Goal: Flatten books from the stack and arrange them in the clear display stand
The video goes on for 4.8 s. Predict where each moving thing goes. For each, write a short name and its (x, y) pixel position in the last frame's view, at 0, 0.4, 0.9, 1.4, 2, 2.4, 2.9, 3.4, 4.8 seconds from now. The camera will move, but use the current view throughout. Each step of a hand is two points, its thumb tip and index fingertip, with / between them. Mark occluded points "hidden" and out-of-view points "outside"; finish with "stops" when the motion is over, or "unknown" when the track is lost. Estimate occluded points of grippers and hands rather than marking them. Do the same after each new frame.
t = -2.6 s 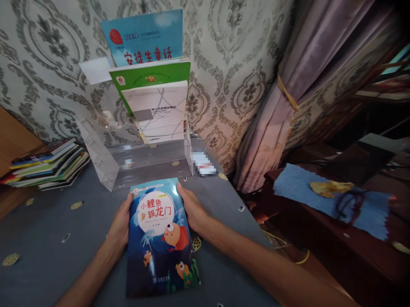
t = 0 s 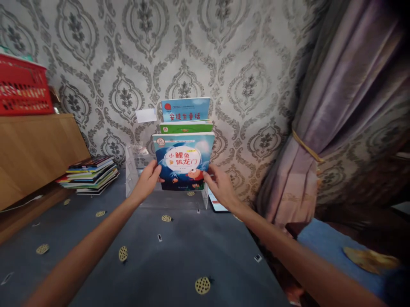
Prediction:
blue picture book with orange fish: (183, 165) (183, 182) (185, 175) (185, 139) (185, 141) (186, 138) (187, 142) (186, 146) (186, 149)
left hand: (166, 165)/(164, 168) (166, 181)/(164, 184) unknown
right hand: (203, 172)/(202, 173) (203, 189)/(202, 191) (204, 181)/(204, 180) (205, 145)/(204, 142) (203, 146)/(202, 143) (203, 144)/(203, 141) (204, 147)/(204, 146) (205, 153)/(204, 149) (205, 148)/(202, 150)

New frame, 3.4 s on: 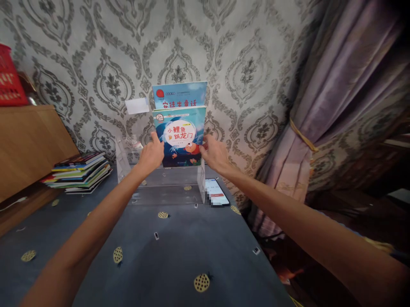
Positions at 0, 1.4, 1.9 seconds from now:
right hand: (201, 146)/(200, 142) (202, 140)/(198, 142) (200, 138)/(198, 135)

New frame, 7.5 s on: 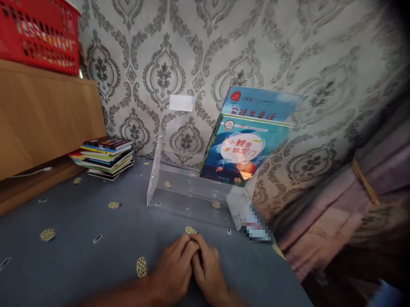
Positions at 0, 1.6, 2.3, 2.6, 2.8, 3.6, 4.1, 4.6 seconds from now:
small black book with magenta stripes: (111, 142) (111, 142) (111, 142) (111, 142) (111, 142) (111, 146) (107, 146) (103, 148)
left hand: (188, 262)/(202, 253) (180, 243)/(189, 238) (130, 146)/(121, 142) unknown
right hand: (192, 248)/(182, 241) (188, 236)/(184, 233) (188, 236)/(183, 240) (187, 236)/(183, 240) (186, 238)/(182, 241) stops

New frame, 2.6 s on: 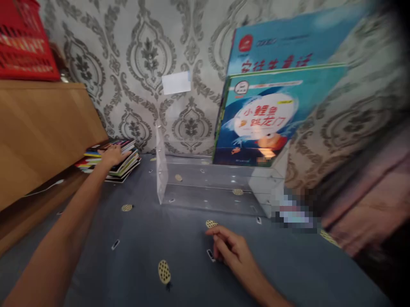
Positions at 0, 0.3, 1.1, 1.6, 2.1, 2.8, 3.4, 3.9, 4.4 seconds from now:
small black book with magenta stripes: (119, 146) (119, 146) (113, 150) (109, 151) (105, 153) (99, 159) (103, 200) (110, 213) (111, 229)
right hand: (209, 235)/(205, 239) (208, 237)/(204, 240) (210, 236)/(203, 239) (210, 238)/(203, 241) (209, 239)/(202, 242) (209, 242)/(202, 244) stops

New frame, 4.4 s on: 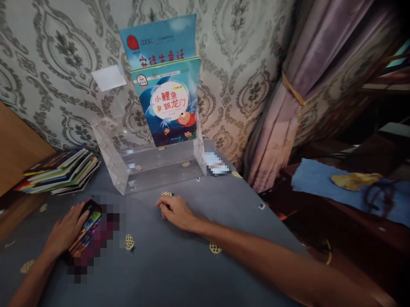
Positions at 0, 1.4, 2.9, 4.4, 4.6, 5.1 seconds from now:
small black book with magenta stripes: (88, 235) (191, 232) (186, 229) stops
left hand: (77, 223)/(90, 213) (180, 195)/(184, 190) (190, 209)/(195, 200) (203, 224)/(207, 215) (203, 225)/(207, 215) (200, 229)/(209, 223)
right hand: (163, 207)/(155, 209) (190, 191)/(184, 190) (189, 190)/(187, 191) (192, 190)/(188, 191) (192, 193)/(187, 194) (195, 196)/(187, 194)

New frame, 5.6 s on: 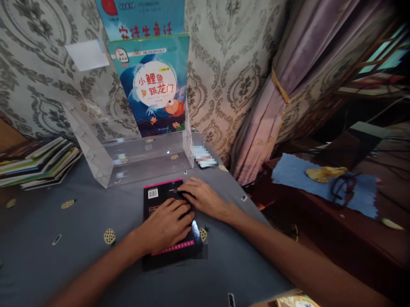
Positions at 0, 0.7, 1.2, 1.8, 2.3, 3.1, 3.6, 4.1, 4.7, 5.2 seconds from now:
small black book with magenta stripes: (170, 218) (170, 219) (170, 217) (169, 218) (170, 209) (167, 213) (168, 210) (166, 210) (168, 212) (174, 216)
left hand: (191, 226)/(194, 216) (200, 244)/(196, 224) (203, 261)/(203, 236) (187, 262)/(201, 250) (191, 243)/(203, 232) (158, 275)/(170, 255) (144, 278)/(155, 263) (145, 278)/(154, 265) (143, 277)/(154, 263) (156, 291)/(163, 242)
right hand: (181, 191)/(176, 191) (184, 198)/(178, 197) (184, 205)/(178, 204) (194, 228)/(184, 223) (197, 222)/(184, 214) (199, 246)/(181, 238) (168, 286)/(152, 269) (151, 253)/(140, 242) (154, 197)/(149, 189) (173, 199)/(170, 187)

